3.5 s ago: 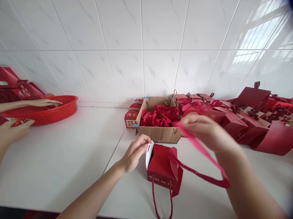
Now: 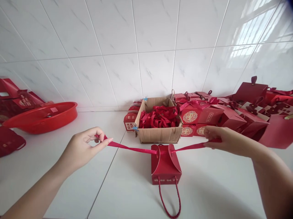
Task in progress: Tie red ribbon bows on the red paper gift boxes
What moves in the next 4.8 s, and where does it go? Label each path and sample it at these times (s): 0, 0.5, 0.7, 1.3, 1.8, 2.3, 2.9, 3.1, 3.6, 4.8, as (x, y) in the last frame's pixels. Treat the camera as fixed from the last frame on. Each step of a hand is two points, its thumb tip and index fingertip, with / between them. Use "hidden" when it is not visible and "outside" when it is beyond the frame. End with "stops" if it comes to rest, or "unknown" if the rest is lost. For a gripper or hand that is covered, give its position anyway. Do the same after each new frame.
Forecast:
red satin ribbon: (161, 151) (163, 152) (163, 154) (164, 154) (166, 156) (166, 158) stops
left hand: (111, 140)/(98, 144) (109, 149)/(97, 158) (111, 150)/(99, 158) (122, 163)/(114, 168) (145, 156)/(144, 155) (158, 153)/(152, 159) (160, 154)/(147, 161) (160, 154)/(148, 163) (153, 158)/(144, 164) (154, 158)/(141, 162)

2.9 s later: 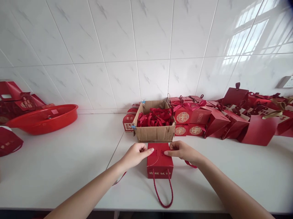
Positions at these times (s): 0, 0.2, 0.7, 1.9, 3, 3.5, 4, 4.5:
left hand: (155, 148)/(143, 155) (154, 148)/(144, 157) (148, 152)/(140, 159) (149, 152)/(137, 157) (149, 152)/(138, 157) (149, 152)/(143, 163) (149, 152)/(142, 164) (143, 151)/(134, 159)
right hand: (164, 153)/(176, 153) (164, 152)/(174, 153) (165, 151)/(178, 157) (173, 148)/(182, 160) (169, 152)/(184, 159) (170, 152)/(183, 160) (169, 151)/(177, 158) (169, 152)/(177, 161)

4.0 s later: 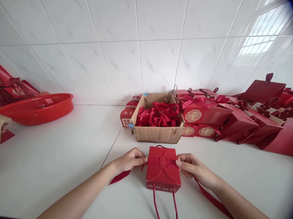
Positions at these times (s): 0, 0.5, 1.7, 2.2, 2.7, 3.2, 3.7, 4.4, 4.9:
left hand: (148, 160)/(139, 171) (141, 158)/(130, 165) (149, 161)/(140, 171) (148, 162)/(134, 168) (149, 162)/(133, 167) (141, 158)/(124, 164) (105, 146)/(107, 163) (105, 78)/(150, 128) (140, 114)/(152, 112)
right hand: (175, 161)/(184, 169) (175, 163)/(183, 173) (178, 156)/(186, 165) (178, 156)/(187, 165) (177, 156)/(187, 166) (179, 156)/(190, 164) (199, 148)/(192, 147) (209, 128)/(204, 126) (197, 111)/(192, 111)

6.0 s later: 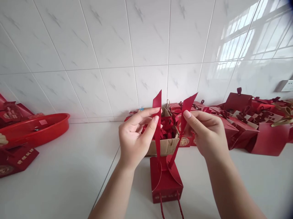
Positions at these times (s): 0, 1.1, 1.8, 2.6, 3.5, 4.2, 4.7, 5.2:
red satin ribbon: (164, 164) (164, 164) (161, 164) (163, 164) (165, 160) (168, 123) (172, 124) (169, 133)
left hand: (159, 119)/(159, 111) (152, 111)/(152, 111) (151, 113)/(146, 115) (143, 109)/(140, 110) (149, 111)/(145, 110) (170, 122)/(159, 112) (170, 125)/(167, 122) (163, 124)/(161, 138)
right hand: (184, 114)/(183, 125) (182, 114)/(183, 127) (183, 113)/(183, 126) (190, 109)/(189, 120) (189, 110)/(187, 119) (174, 123)/(170, 124) (174, 122)/(169, 125) (176, 135)/(171, 137)

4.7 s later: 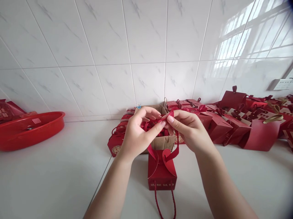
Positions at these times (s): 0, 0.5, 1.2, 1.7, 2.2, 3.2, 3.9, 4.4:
red paper gift box with cord handles: (162, 171) (162, 171) (162, 171) (164, 180) (165, 186) stops
red satin ribbon: (167, 120) (164, 130) (162, 125) (162, 142) (159, 161) (160, 164) (163, 168) (173, 167)
left hand: (165, 122)/(162, 119) (159, 121)/(156, 134) (161, 126)/(159, 134) (127, 146)/(133, 135) (99, 173)/(104, 166) (150, 155)/(139, 166) (152, 165)/(139, 170) (153, 166)/(149, 159)
right hand: (169, 119)/(164, 121) (171, 131)/(166, 134) (171, 124)/(164, 121) (199, 142)/(195, 142) (215, 165)/(219, 173) (172, 163)/(182, 171) (176, 170)/(185, 174) (185, 171)/(177, 168)

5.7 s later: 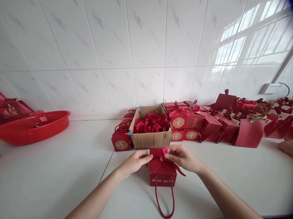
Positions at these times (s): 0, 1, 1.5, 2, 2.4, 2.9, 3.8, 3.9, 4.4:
red paper gift box with cord handles: (163, 168) (163, 168) (163, 168) (163, 168) (163, 168) (163, 168) (161, 176) (159, 178) (160, 180)
red satin ribbon: (165, 157) (165, 152) (162, 151) (160, 155) (159, 154) (161, 153) (161, 157) (164, 163) (162, 167)
left hand: (155, 154)/(152, 163) (168, 137)/(173, 143) (161, 155)/(159, 152) (161, 160)/(159, 155) (159, 158)/(159, 157) (156, 154)/(158, 159) (161, 163)/(160, 163) (161, 165)/(160, 166) (158, 165)/(159, 166)
right hand: (165, 154)/(164, 159) (160, 159)/(166, 167) (160, 156)/(165, 165) (161, 156)/(166, 155) (161, 157)/(160, 156) (163, 156)/(161, 159) (163, 161)/(161, 167) (168, 163)/(163, 165) (174, 163)/(165, 155)

